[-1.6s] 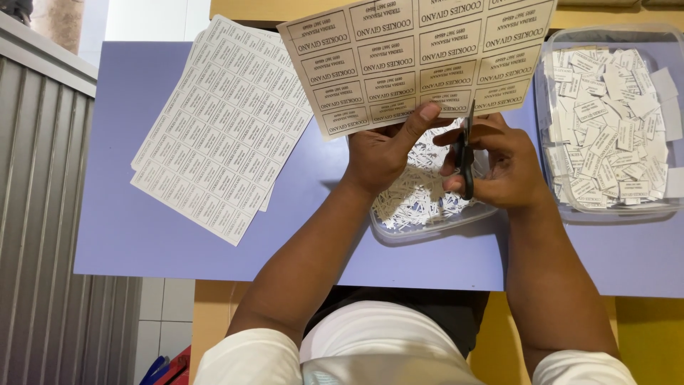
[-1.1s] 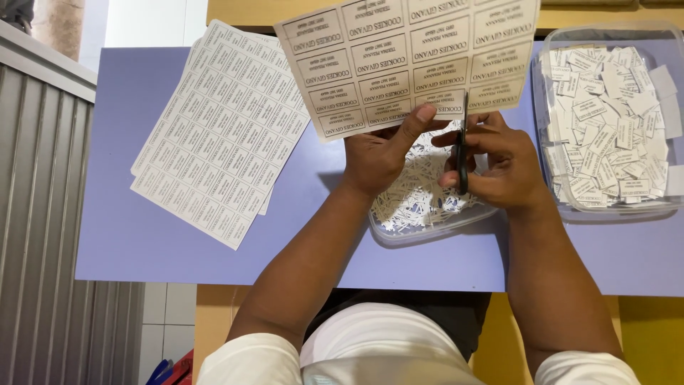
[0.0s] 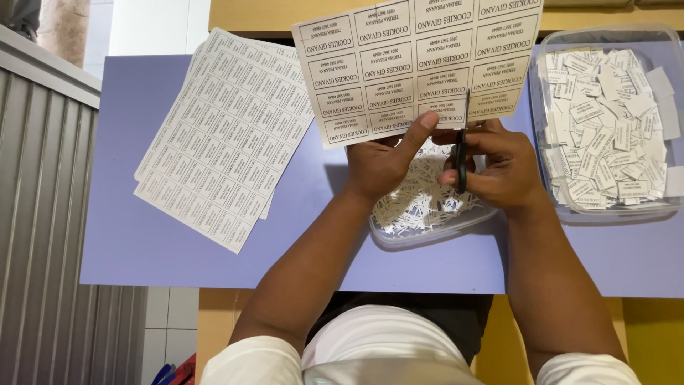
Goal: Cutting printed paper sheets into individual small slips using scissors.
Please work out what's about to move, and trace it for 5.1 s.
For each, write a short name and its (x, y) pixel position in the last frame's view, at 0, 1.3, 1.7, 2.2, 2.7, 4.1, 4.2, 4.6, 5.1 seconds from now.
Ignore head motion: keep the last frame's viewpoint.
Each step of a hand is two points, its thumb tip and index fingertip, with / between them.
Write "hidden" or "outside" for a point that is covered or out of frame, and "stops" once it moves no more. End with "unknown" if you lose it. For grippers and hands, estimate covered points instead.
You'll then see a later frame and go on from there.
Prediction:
black-handled scissors: (463, 145) (475, 149) (475, 149) (480, 144) (486, 143) (496, 144) (490, 145) (473, 150) (469, 148)
printed cookie label sheet: (417, 66) (438, 75) (436, 77) (444, 78) (454, 86) (461, 106) (456, 106) (432, 115) (427, 115)
left hand: (444, 105)/(430, 97) (457, 122)/(445, 110) (458, 129)/(449, 109) (455, 133)/(450, 105) (455, 138)/(453, 107) (390, 186)/(412, 115) (326, 181)/(385, 112) (367, 115)/(368, 98) (365, 104)/(371, 85)
right hand: (431, 178)/(443, 157) (442, 180)/(455, 160) (441, 182)/(456, 163) (442, 176)/(455, 161) (455, 172)/(462, 118) (456, 179)/(479, 124) (457, 177)/(479, 126) (436, 176)/(458, 149) (438, 171)/(457, 151)

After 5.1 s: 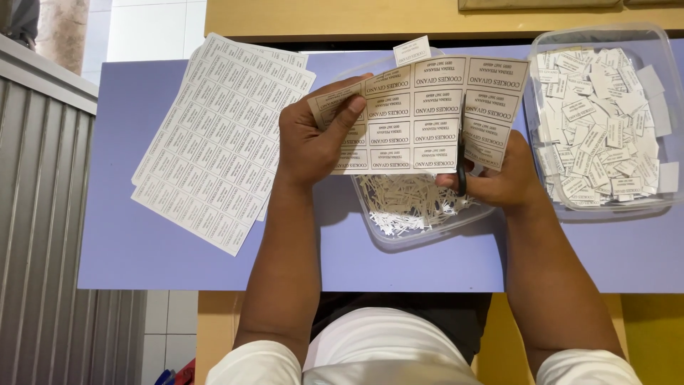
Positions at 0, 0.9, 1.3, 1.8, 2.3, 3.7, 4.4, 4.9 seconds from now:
black-handled scissors: (462, 148) (466, 149) (469, 155) (469, 156) (473, 156) (459, 158) (462, 131) (443, 155)
printed cookie label sheet: (419, 115) (423, 117) (423, 120) (424, 128) (421, 134) (357, 69) (368, 73) (366, 75)
left hand: (358, 105)/(364, 86) (362, 110)/(367, 89) (366, 111)/(371, 90) (370, 116)/(377, 97) (379, 125)/(385, 107) (313, 70)/(309, 56) (327, 74)/(324, 59) (328, 76)/(322, 63)
right hand: (432, 170)/(451, 151) (442, 165)/(452, 147) (445, 163)/(450, 146) (449, 161)/(451, 145) (453, 159)/(455, 156) (447, 193)/(447, 100) (444, 151)/(455, 93) (426, 189)/(430, 131)

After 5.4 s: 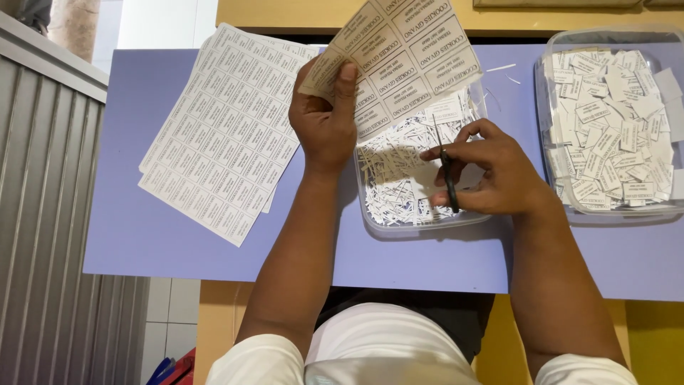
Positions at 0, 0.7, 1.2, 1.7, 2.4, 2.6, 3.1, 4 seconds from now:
black-handled scissors: (445, 165) (454, 161) (456, 157) (456, 155) (466, 154) (463, 151) (468, 152) (470, 153)
printed cookie label sheet: (393, 62) (403, 65) (422, 78) (422, 79) (437, 87) (432, 85) (440, 92) (443, 98)
left hand: (351, 75)/(342, 57) (363, 82)/(350, 63) (382, 92)/(371, 73) (384, 91)/(373, 72) (395, 94)/(388, 75) (393, 93)/(385, 72) (401, 98)/(395, 80) (407, 103)/(403, 85)
right hand: (431, 205)/(425, 159) (441, 200)/(446, 183) (444, 198)/(456, 184) (443, 193)/(451, 179) (446, 190)/(440, 160) (444, 189)/(444, 165) (449, 187)/(461, 173) (448, 182)/(471, 176)

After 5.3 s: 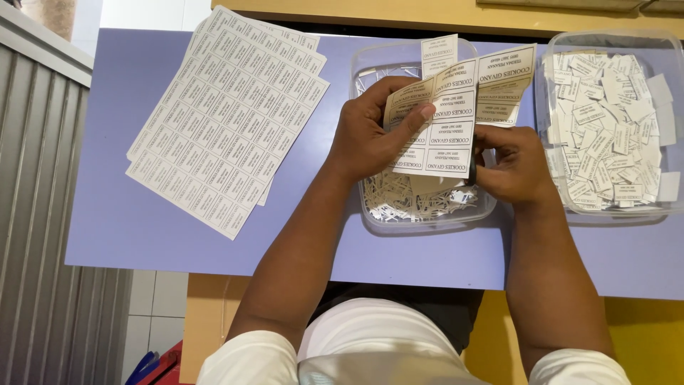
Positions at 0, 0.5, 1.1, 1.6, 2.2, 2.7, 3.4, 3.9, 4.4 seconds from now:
black-handled scissors: (474, 144) (480, 139) (471, 130) (466, 122) (491, 121) (512, 110) (497, 98) (443, 142) (438, 154)
printed cookie label sheet: (454, 112) (449, 123) (430, 131) (414, 103) (428, 113) (456, 93) (444, 77) (395, 42) (415, 53)
paper label strip: hidden hidden (499, 95) (471, 52) stops
left hand: (425, 114)/(426, 92) (426, 120)/(429, 100) (421, 122)/(426, 101) (409, 95)/(405, 80) (420, 102)/(413, 92) (420, 103)/(420, 99) (413, 108)/(411, 94) (378, 81)/(381, 67) (393, 89)/(400, 77)
right hand: (445, 164)/(452, 142) (450, 163)/(458, 149) (443, 157)/(453, 150) (444, 161)/(451, 122) (456, 169)/(469, 115) (467, 132)/(493, 105) (458, 121)/(489, 107) (424, 174)/(428, 138) (424, 184)/(420, 153)

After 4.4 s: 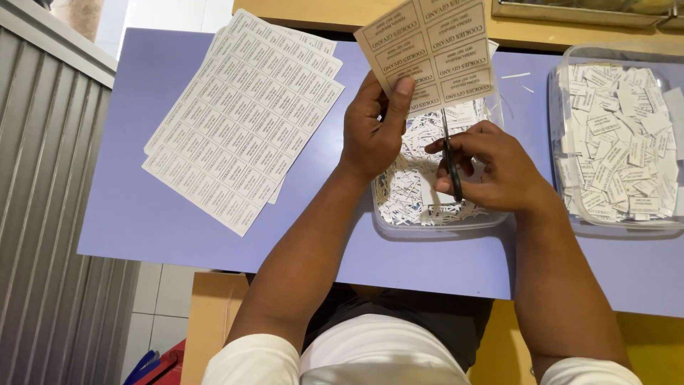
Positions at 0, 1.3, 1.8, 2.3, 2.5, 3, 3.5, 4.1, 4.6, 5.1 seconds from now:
printed cookie label sheet: (430, 53) (442, 63) (441, 60) (439, 64) (440, 65) (446, 68) (453, 73) (450, 75) (455, 82) (454, 82)
left hand: (406, 87)/(414, 77) (420, 91)/(426, 92) (420, 89)/(425, 93) (424, 92)/(426, 109) (425, 92)/(425, 117) (439, 95)/(428, 129) (442, 100)/(430, 132) (436, 100)/(425, 127) (440, 105)/(432, 127) (445, 109)/(427, 141)
right hand: (434, 186)/(430, 155) (436, 182)/(441, 160) (436, 183)/(441, 155) (436, 183)/(441, 154) (437, 183)/(442, 152) (437, 181)/(443, 157) (436, 182)/(451, 172) (436, 184)/(446, 167) (441, 182)/(449, 165) (440, 181)/(452, 164)

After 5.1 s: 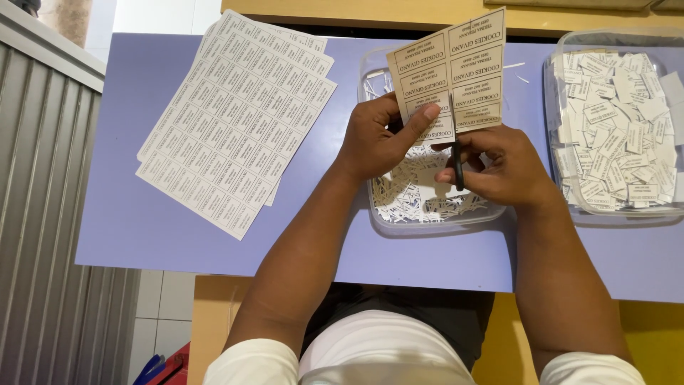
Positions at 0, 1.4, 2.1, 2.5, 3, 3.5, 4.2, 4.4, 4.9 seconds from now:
black-handled scissors: (456, 143) (454, 154) stops
printed cookie label sheet: (449, 78) (444, 96) (446, 103) (442, 107) (443, 106) (444, 110) (446, 116) stops
left hand: (441, 106)/(424, 138) (435, 106)/(439, 114) (437, 114)/(443, 118) (430, 107)/(438, 108) (431, 103)/(438, 112) (432, 107)/(439, 115) (434, 115)/(441, 126) (430, 109)/(439, 113) (430, 112)/(437, 118)
right hand: (438, 177)/(450, 160) (435, 181)/(449, 171) (434, 189)/(450, 181) (436, 189)/(450, 179) (435, 191)/(448, 179) (438, 185)/(454, 170) (442, 183)/(454, 158) (439, 184)/(451, 158) (438, 188)/(453, 170)

